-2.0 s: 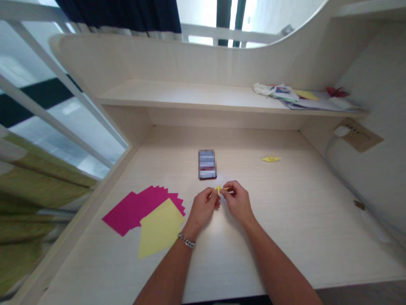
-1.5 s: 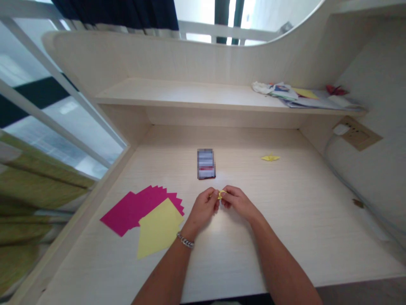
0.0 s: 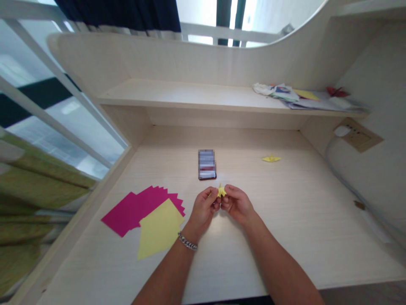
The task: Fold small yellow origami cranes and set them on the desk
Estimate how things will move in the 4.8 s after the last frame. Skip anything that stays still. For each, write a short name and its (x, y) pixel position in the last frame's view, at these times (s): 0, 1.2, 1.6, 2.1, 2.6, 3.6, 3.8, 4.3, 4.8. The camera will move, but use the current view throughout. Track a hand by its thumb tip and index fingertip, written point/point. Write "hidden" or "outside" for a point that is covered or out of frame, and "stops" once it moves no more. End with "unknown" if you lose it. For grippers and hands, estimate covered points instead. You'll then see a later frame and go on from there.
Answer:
small yellow origami crane: (221, 191) (221, 188) (222, 189) (220, 186) (222, 184) (274, 165) stops
left hand: (219, 190)/(219, 198) (211, 187)/(209, 193) (212, 189)/(209, 196) (215, 190)/(213, 198) (214, 189)/(211, 195) (238, 205)/(234, 207) stops
right hand: (225, 190)/(226, 194) (233, 181)/(231, 190) (235, 180)/(234, 189) (221, 193)/(225, 188) (229, 186)/(228, 186) (279, 166)/(278, 167) stops

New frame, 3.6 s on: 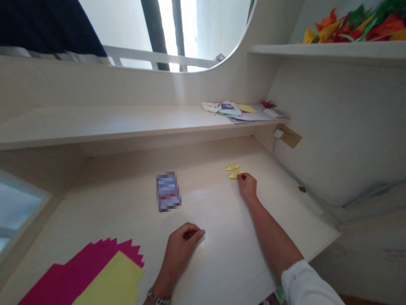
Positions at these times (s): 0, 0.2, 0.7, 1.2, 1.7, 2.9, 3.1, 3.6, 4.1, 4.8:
small yellow paper sheet: hidden hidden hidden hidden hidden (118, 291) (118, 291) (114, 297) (180, 247) (192, 241)
left hand: (204, 231)/(201, 235) (204, 231)/(201, 234) (204, 231)/(201, 233) (203, 231)/(202, 233) (135, 277)/(137, 271) (111, 293)/(102, 285) (110, 294)/(102, 285) (104, 297)/(101, 286) (165, 246)/(168, 254) (182, 246)/(176, 227)
right hand: (240, 175)/(240, 176) (240, 175)/(241, 176) (240, 176)/(240, 176) (239, 179)/(241, 177) (203, 209)/(205, 212) (202, 214)/(204, 216) (202, 214)/(204, 216) (202, 214)/(204, 217) (187, 233)/(189, 230) (195, 226)/(194, 222)

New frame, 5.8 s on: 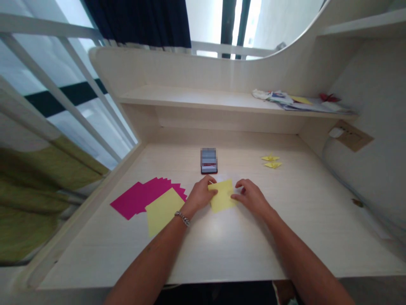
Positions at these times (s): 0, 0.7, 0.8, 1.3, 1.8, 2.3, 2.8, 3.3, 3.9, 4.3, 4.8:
small yellow paper sheet: (222, 196) (216, 186) (217, 189) (221, 193) (222, 195) (220, 196) (222, 194) (221, 197) stops
left hand: (215, 192)/(215, 185) (213, 187)/(213, 185) (213, 189)/(215, 187) (215, 185)/(219, 188) (217, 195)/(219, 190) (218, 191)/(221, 190) (221, 190)/(222, 189) stops
right hand: (233, 199)/(235, 189) (229, 195)/(227, 194) (229, 191)/(227, 191) (229, 189)/(224, 189) (227, 189)/(224, 190) (229, 188)/(226, 185) (227, 181)/(226, 179) (226, 184)/(225, 180) stops

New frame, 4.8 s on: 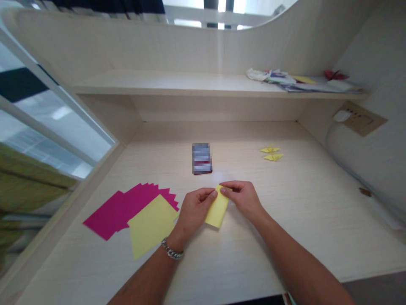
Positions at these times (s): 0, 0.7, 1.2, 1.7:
small yellow paper sheet: (218, 207) (219, 206) (216, 200) (213, 195)
left hand: (217, 194)/(221, 190) (218, 193)/(220, 192) (214, 189)/(215, 189) (209, 185)/(210, 185)
right hand: (221, 191)/(219, 185) (225, 186)/(227, 183) (221, 184)/(222, 188) (215, 191)/(216, 193)

